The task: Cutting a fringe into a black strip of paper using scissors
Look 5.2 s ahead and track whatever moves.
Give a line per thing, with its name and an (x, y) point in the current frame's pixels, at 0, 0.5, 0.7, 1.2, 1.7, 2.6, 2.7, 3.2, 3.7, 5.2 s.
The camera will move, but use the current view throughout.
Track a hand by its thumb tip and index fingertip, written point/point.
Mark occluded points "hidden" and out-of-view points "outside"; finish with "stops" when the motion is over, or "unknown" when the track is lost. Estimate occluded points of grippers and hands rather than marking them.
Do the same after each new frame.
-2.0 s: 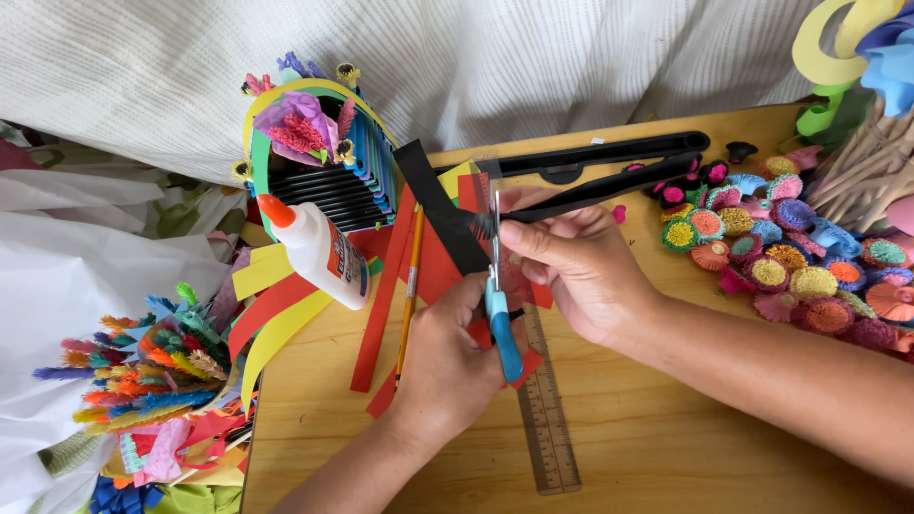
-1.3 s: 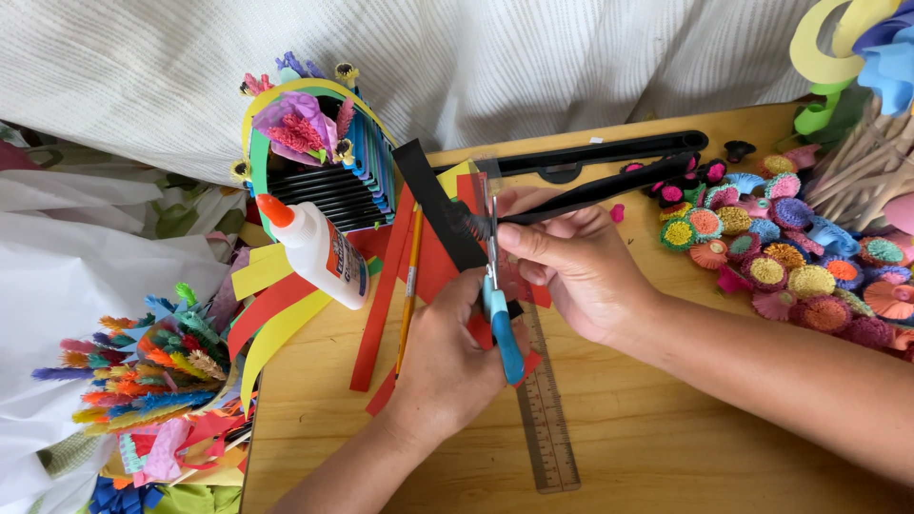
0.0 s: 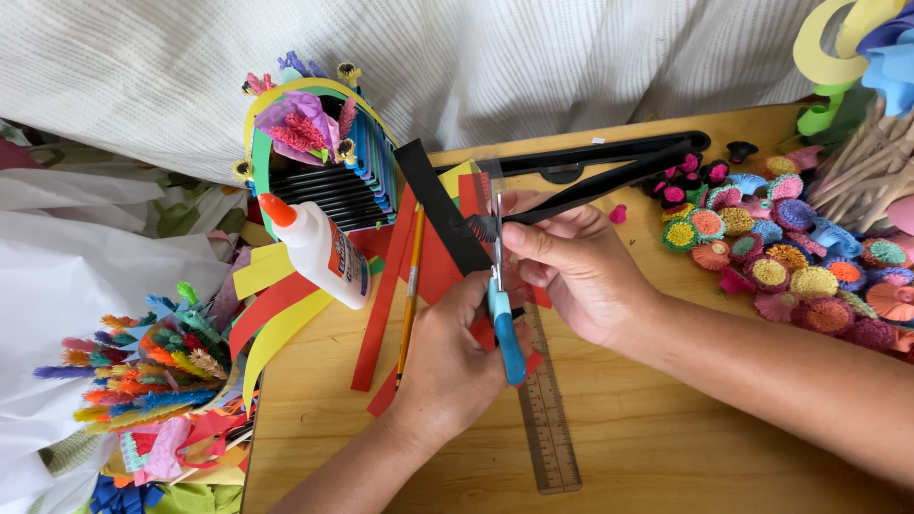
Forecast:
blue-handled scissors: (497, 293) (499, 293) (501, 295) (498, 292) (501, 295) (363, 248) (360, 245) (365, 241) (353, 246) (388, 260)
fringed black paper strip: (568, 198) (569, 194) (571, 191) (572, 193) (567, 194) (593, 168) (590, 173) (593, 187) (578, 192) (631, 175)
left hand: (522, 329)/(525, 299) (521, 330)/(521, 295) (525, 330)/(525, 296) (517, 323)/(520, 290) (525, 333)/(524, 292) (435, 265)/(402, 231) (430, 259)/(399, 226) (433, 265)/(407, 225) (423, 264)/(392, 229) (443, 291)/(422, 240)
right hand: (506, 235)/(504, 206) (507, 234)/(503, 207) (513, 227)/(509, 201) (510, 228)/(511, 194) (511, 229)/(509, 216) (552, 202)/(554, 184) (547, 207)/(549, 192) (541, 226)/(543, 212) (546, 212)/(540, 223) (544, 171)/(546, 158)

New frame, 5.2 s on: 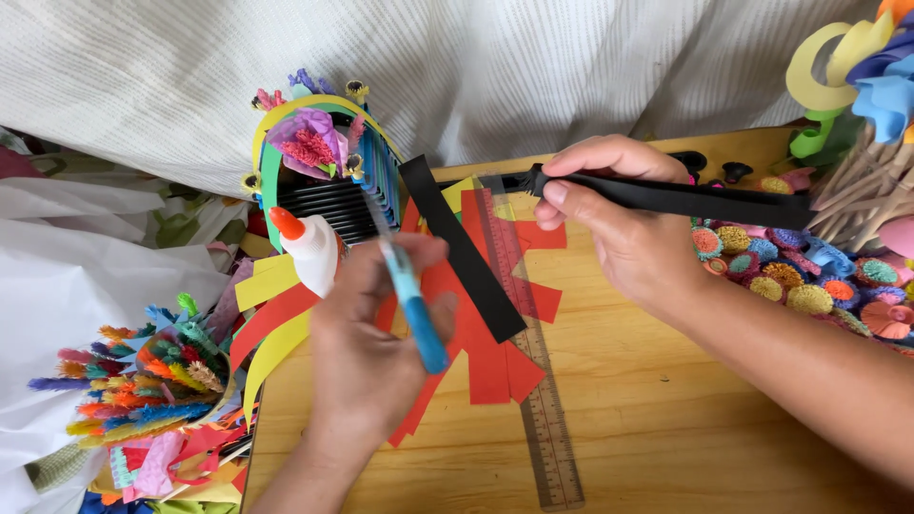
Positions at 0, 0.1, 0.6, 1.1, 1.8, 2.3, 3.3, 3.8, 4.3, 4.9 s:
blue-handled scissors: (398, 271) (458, 293) (498, 300) stops
fringed black paper strip: (636, 193) (637, 192) (613, 213) (590, 230) stops
left hand: (452, 303)/(432, 253) (488, 331)/(478, 290) (514, 348)/(505, 330) (516, 344)/(499, 325) (505, 346)/(506, 314) (492, 344)/(496, 323) (498, 346)/(491, 334) (504, 348)/(493, 339) (508, 345)/(491, 339) (512, 346)/(500, 334)
right hand: (551, 187)/(554, 175) (554, 183)/(555, 165) (539, 212)/(542, 191) (525, 236)/(529, 222) (524, 243)/(532, 227) stops

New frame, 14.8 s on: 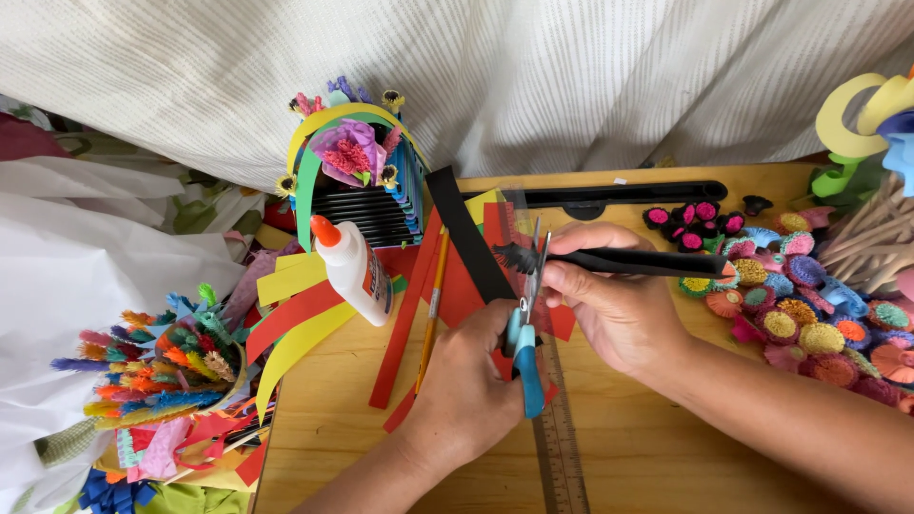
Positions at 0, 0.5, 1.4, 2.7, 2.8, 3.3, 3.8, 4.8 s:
blue-handled scissors: (523, 326) (521, 323) (523, 325) (523, 323) (517, 318) (533, 390) (539, 406) (531, 407)
fringed black paper strip: (591, 260) (589, 259) (590, 260) (587, 256) (594, 237) (605, 224) (602, 249) (579, 280)
left hand: (539, 361)/(536, 347) (532, 360)/(529, 345) (543, 367)/(538, 342) (542, 364)/(543, 347) (526, 374)/(527, 351) (486, 411)/(487, 394) (497, 402)/(501, 405) (498, 307)/(501, 313)
right hand: (550, 275)/(559, 252) (548, 273)/(557, 249) (548, 275)/(557, 251) (547, 268)/(551, 244) (565, 248)/(565, 213) (571, 226)/(575, 216) (543, 264)/(566, 245) (524, 304)/(532, 284)

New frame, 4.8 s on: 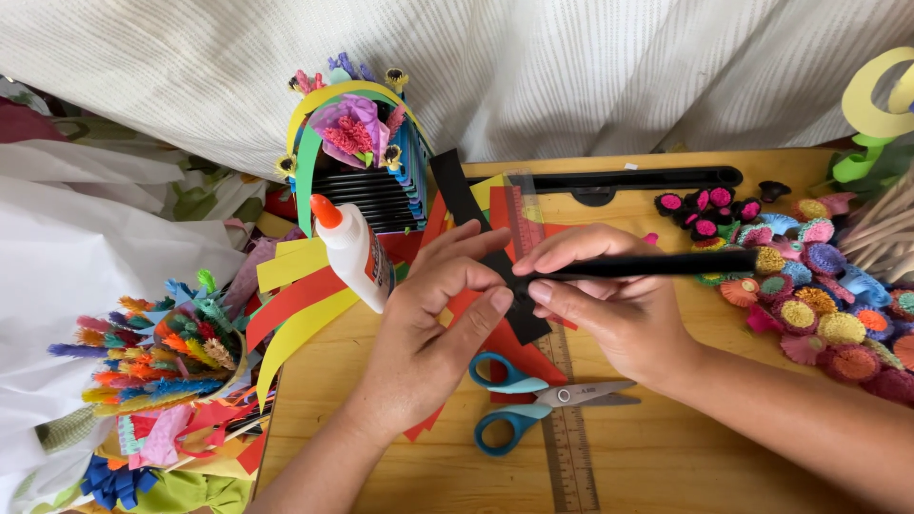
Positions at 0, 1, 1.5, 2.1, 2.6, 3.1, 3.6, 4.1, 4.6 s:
fringed black paper strip: (593, 267) (584, 272) (583, 271) (594, 260) (598, 250) (588, 263) (598, 271) (599, 273) (660, 232)
left hand: (508, 295)/(511, 301) (497, 293)/(503, 296) (511, 309)/(504, 290) (507, 309)/(499, 281) (505, 304)/(498, 282) (484, 286)/(486, 275) (484, 287)/(486, 273) (481, 284)/(486, 270) (526, 331)/(522, 330)
right hand: (535, 293)/(543, 272) (528, 302)/(545, 277) (535, 299)/(548, 271) (549, 277)/(563, 253) (558, 271)/(570, 245) (565, 277)/(547, 266) (542, 298)/(548, 277) (540, 300)/(548, 278) (573, 240)/(592, 217)

